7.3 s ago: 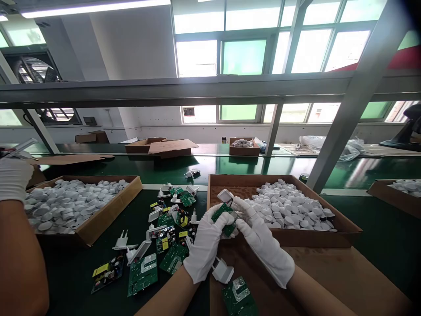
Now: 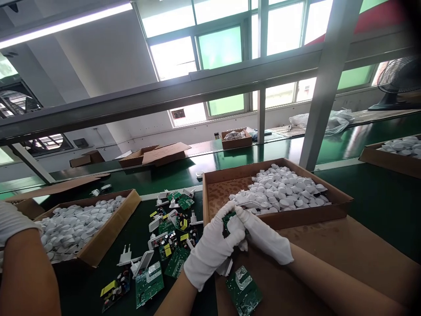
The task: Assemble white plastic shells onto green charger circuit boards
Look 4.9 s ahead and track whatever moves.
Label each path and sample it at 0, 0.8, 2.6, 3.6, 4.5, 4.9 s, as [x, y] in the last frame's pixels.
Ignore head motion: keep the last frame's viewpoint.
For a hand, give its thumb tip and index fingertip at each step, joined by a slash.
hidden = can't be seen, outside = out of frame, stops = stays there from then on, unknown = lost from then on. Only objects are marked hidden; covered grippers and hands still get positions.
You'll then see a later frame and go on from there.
green charger circuit board with white plug: [231, 223] [233, 225] [231, 223] [223, 218] [203, 209] [199, 210]
left hand: [240, 232]/[233, 203] [231, 218]/[234, 207] [225, 217]/[226, 201] [239, 229]/[220, 195] [201, 203]/[200, 197] [198, 204]/[199, 199]

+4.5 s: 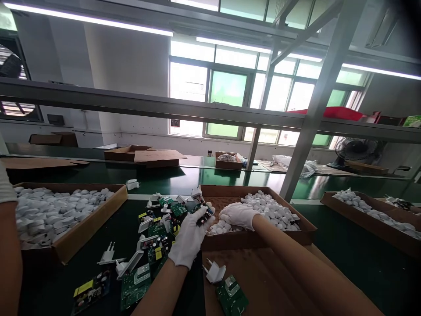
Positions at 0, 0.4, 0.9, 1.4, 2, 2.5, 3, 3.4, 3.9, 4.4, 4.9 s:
green charger circuit board with white plug: [205, 215] [202, 215] [202, 216] [203, 216] [203, 216] [205, 215] [219, 220] [225, 225] [228, 231] [229, 225] [223, 225]
round white plastic shell: hidden hidden hidden hidden hidden hidden [233, 216] [231, 223] [227, 232] [227, 223] hidden
left hand: [204, 209]/[204, 204] [201, 210]/[203, 205] [203, 209]/[203, 204] [204, 209]/[204, 205] [203, 209]/[203, 204] [204, 209]/[204, 202] [218, 217]/[218, 209] [235, 235]/[228, 211] [233, 239]/[229, 218] [235, 226]/[230, 209] [216, 211]/[220, 206]

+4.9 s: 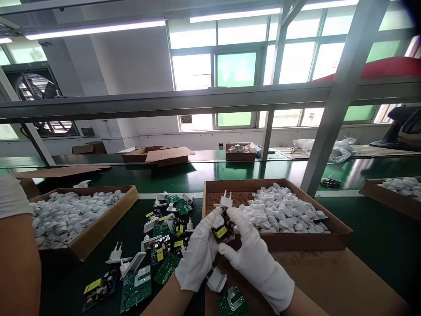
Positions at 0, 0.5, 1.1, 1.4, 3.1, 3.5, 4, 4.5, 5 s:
green charger circuit board with white plug: [223, 228] [228, 236] [231, 233] [232, 230] [233, 235] [233, 233] [235, 235] stops
left hand: [214, 212]/[220, 206] [225, 222]/[228, 216] [223, 222]/[228, 216] [220, 221]/[224, 210] unknown
right hand: [224, 243]/[226, 212] [222, 246]/[230, 215] [221, 244]/[234, 211] [225, 240]/[234, 208] [228, 242]/[232, 213] [231, 236]/[232, 213] [230, 239]/[229, 218] stops

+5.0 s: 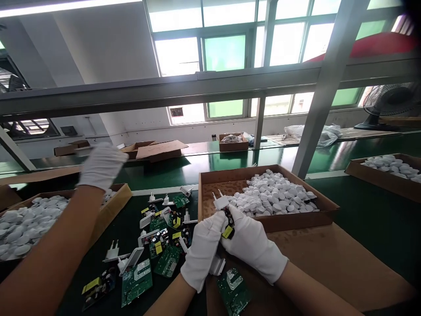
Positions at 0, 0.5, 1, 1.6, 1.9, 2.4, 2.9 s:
left hand: [226, 214]/[231, 220] [223, 214]/[229, 213] [229, 214]/[230, 201] [235, 222]/[235, 207] [227, 213]/[232, 210] [231, 225]/[233, 210] [226, 220]/[231, 207]
right hand: [224, 228]/[226, 205] [223, 229]/[226, 203] [225, 236]/[220, 215] [226, 238]/[221, 218] [224, 236]/[221, 213] [227, 239]/[226, 223] [225, 240]/[222, 220]

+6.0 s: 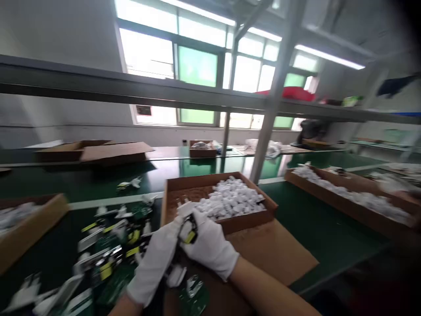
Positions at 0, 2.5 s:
green charger circuit board with white plug: [189, 230] [179, 178]
left hand: [180, 222]/[180, 223] [190, 233]/[196, 225]
right hand: [182, 235]/[183, 216] [178, 175]/[181, 174]

